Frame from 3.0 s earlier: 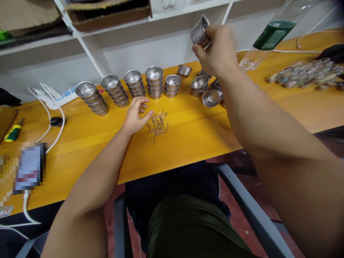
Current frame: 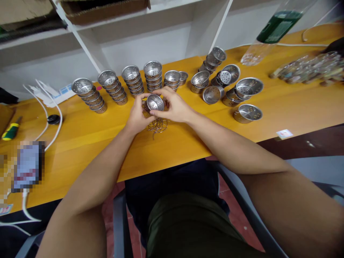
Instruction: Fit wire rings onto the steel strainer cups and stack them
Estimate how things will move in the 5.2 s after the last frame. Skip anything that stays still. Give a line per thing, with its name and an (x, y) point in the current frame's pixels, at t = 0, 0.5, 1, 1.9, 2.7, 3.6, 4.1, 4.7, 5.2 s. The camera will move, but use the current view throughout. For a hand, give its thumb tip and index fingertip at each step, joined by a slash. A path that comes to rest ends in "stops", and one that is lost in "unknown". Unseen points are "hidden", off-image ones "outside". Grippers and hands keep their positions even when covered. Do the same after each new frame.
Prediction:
steel strainer cup: (155, 103) (174, 69) (172, 73) hidden (173, 72) (173, 72) (173, 72) (173, 72) hidden
steel strainer cup: (183, 77) (183, 77) (183, 77) (171, 56) (143, 101) (149, 102) (140, 102) (159, 87) (172, 65)
left hand: (159, 117)/(149, 95) (152, 112)/(148, 99) (152, 112)/(148, 100) (157, 113)/(147, 92) (151, 110)/(143, 92) (156, 113)/(147, 94) (151, 109)/(138, 96) (158, 115)/(144, 90) (152, 110)/(144, 96)
right hand: (148, 115)/(150, 93) (170, 76)/(172, 67) (168, 81)/(171, 64) (161, 72)/(167, 71) (144, 116)/(137, 104) (141, 104)/(156, 106) (149, 120)/(155, 117) (151, 99)/(152, 77) (171, 76)/(173, 58)

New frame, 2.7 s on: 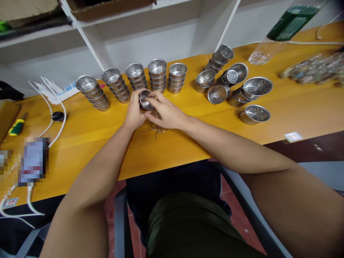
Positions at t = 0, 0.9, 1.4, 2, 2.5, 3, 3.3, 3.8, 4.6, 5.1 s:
steel strainer cup: (146, 100) (153, 100) (144, 100) (164, 85) (177, 62) stops
steel strainer cup: (205, 77) (205, 77) (205, 77) (205, 77) (205, 77) (205, 77) (205, 79) (197, 64) (152, 101) (138, 94)
steel strainer cup: (201, 86) (201, 86) (201, 86) (201, 86) (201, 86) (201, 86) (201, 86) (192, 72) (145, 106) (136, 103)
left hand: (154, 109)/(146, 90) (159, 111)/(151, 92) (154, 107)/(141, 94) (161, 113)/(147, 88) (154, 109)/(147, 94) (153, 108)/(145, 95) (153, 108)/(145, 95) (158, 110)/(152, 97) (162, 116)/(152, 92) (141, 96)/(136, 92)
right hand: (147, 115)/(140, 103) (144, 102)/(159, 104) (152, 118)/(158, 115) (154, 97)/(157, 74) (175, 74)/(177, 56) (188, 45)/(192, 32) (201, 81)/(203, 74) (201, 74)/(200, 72) (154, 99)/(165, 104) (156, 114)/(163, 111)

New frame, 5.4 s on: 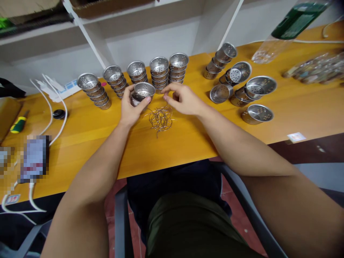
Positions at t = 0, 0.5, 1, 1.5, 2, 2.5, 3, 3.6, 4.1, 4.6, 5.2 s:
steel strainer cup: (144, 91) (166, 77) (179, 53) stops
steel strainer cup: (139, 100) (149, 104) (144, 98) (144, 99) (149, 102) (147, 98) (150, 99) (157, 60) stops
steel strainer cup: (227, 52) (227, 52) (227, 52) (227, 52) (227, 52) (227, 52) (227, 52) (227, 52) (227, 52) (224, 49) (193, 55)
steel strainer cup: (221, 59) (221, 59) (221, 59) (221, 59) (221, 59) (221, 59) (221, 59) (221, 59) (221, 59) (217, 58) (187, 62)
left hand: (149, 102)/(138, 87) (161, 119)/(148, 87) (158, 108)/(142, 90) (157, 110)/(140, 90) (157, 110)/(152, 93) (159, 107)/(143, 91) (161, 110)/(147, 90) (156, 109)/(153, 96) (156, 109)/(153, 96) (154, 109)/(152, 96) (162, 112)/(154, 90)
right hand: (158, 100)/(159, 97) (161, 92)/(163, 65) (173, 65)/(185, 52) (169, 51)/(174, 36) (147, 106)/(157, 107) (155, 93)/(163, 97) (151, 108)/(154, 91) (158, 69)/(154, 50) (182, 24)/(186, 18) (211, 67)/(215, 62) (183, 83)/(181, 48)

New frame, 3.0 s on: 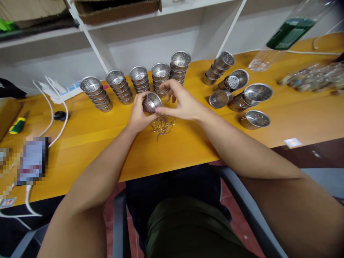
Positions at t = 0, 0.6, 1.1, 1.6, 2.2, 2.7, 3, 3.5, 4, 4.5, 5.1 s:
steel strainer cup: (152, 103) (159, 66) stops
steel strainer cup: (226, 59) (226, 59) (226, 59) (223, 58) (195, 63) (158, 104) (154, 104) (157, 108) (155, 105) (154, 103) (143, 94)
steel strainer cup: (219, 67) (219, 67) (219, 67) (216, 66) (188, 69) (150, 108) (147, 109) (149, 112) (147, 110) (146, 108) (137, 102)
left hand: (162, 114)/(149, 94) (157, 113)/(154, 100) (157, 113)/(155, 100) (155, 112)/(153, 101) (163, 116)/(155, 95) (159, 114)/(158, 98) (159, 117)/(157, 101) (163, 123)/(160, 107) (162, 121)/(157, 101) (161, 119)/(153, 95) (148, 105)/(139, 88)
right hand: (153, 112)/(156, 96) (160, 74)/(157, 56) (183, 34)/(187, 28) (211, 74)/(215, 69) (184, 88)/(182, 55) (154, 120)/(149, 96) (162, 116)/(161, 116) (164, 115)/(168, 116) (162, 117)/(164, 113) (159, 115)/(162, 109) (158, 120)/(158, 113)

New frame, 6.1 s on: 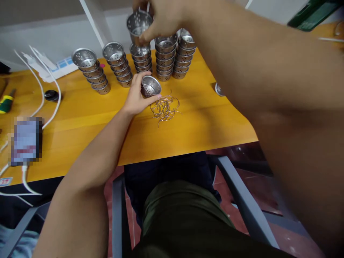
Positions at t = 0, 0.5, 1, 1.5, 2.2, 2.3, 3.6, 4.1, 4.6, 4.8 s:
steel strainer cup: (140, 25) (143, 41) stops
steel strainer cup: (150, 87) (151, 88) (149, 84) (154, 86) (138, 72) (101, 31) (108, 44) stops
steel strainer cup: (252, 61) (252, 61) (252, 61) (252, 61) (252, 61) (252, 61) (252, 61) (252, 61) (246, 55) (263, 16)
steel strainer cup: hidden hidden hidden hidden hidden hidden hidden hidden (234, 66) (243, 31)
left hand: (162, 99)/(152, 75) (161, 99)/(152, 76) (160, 99)/(149, 73) (163, 100)/(156, 78) (155, 82)/(134, 50) (154, 67)/(123, 14) (116, 56)/(108, 35) (155, 90)/(150, 71) (149, 98)/(148, 87) (151, 99)/(149, 84)
right hand: (141, 44)/(142, 17) (142, 58)/(140, 29) (154, 87)/(146, 86) (147, 96)/(160, 94) (161, 96)/(169, 93) (162, 107)/(164, 105) (162, 103)/(165, 102) (226, 49)/(247, 25) (226, 74)/(240, 62) (225, 58)/(246, 20)

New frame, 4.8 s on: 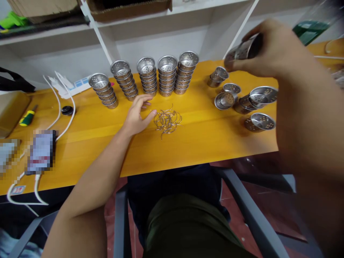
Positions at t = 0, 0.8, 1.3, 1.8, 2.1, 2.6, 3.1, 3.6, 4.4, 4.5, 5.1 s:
steel strainer cup: (249, 48) (151, 109) (154, 111) (151, 107) (149, 106) (186, 64) (190, 52) (192, 53) (192, 52) (192, 52) hidden
steel strainer cup: (235, 56) (141, 114) (145, 113) (143, 112) (142, 110) (147, 109) (149, 106) (150, 107) (156, 107) (159, 108) (160, 53)
left hand: (156, 113)/(153, 100) (142, 113)/(150, 103) (147, 113)/(151, 107) (143, 105)/(147, 101) (148, 102)/(144, 99) (152, 107)/(149, 100) (152, 110)/(145, 97) (154, 110)/(147, 98) (156, 116)/(151, 102) (156, 117)/(151, 102) (152, 109)/(145, 95)
right hand: (222, 77)/(238, 47) (155, 123)/(146, 105) (157, 121)/(159, 119) (167, 103)/(169, 106) (158, 119)/(158, 105) (178, 75)/(180, 48) (182, 64)/(184, 60) (177, 65)/(182, 54) (159, 115)/(142, 100) (158, 120)/(144, 110) (152, 79)/(145, 58)

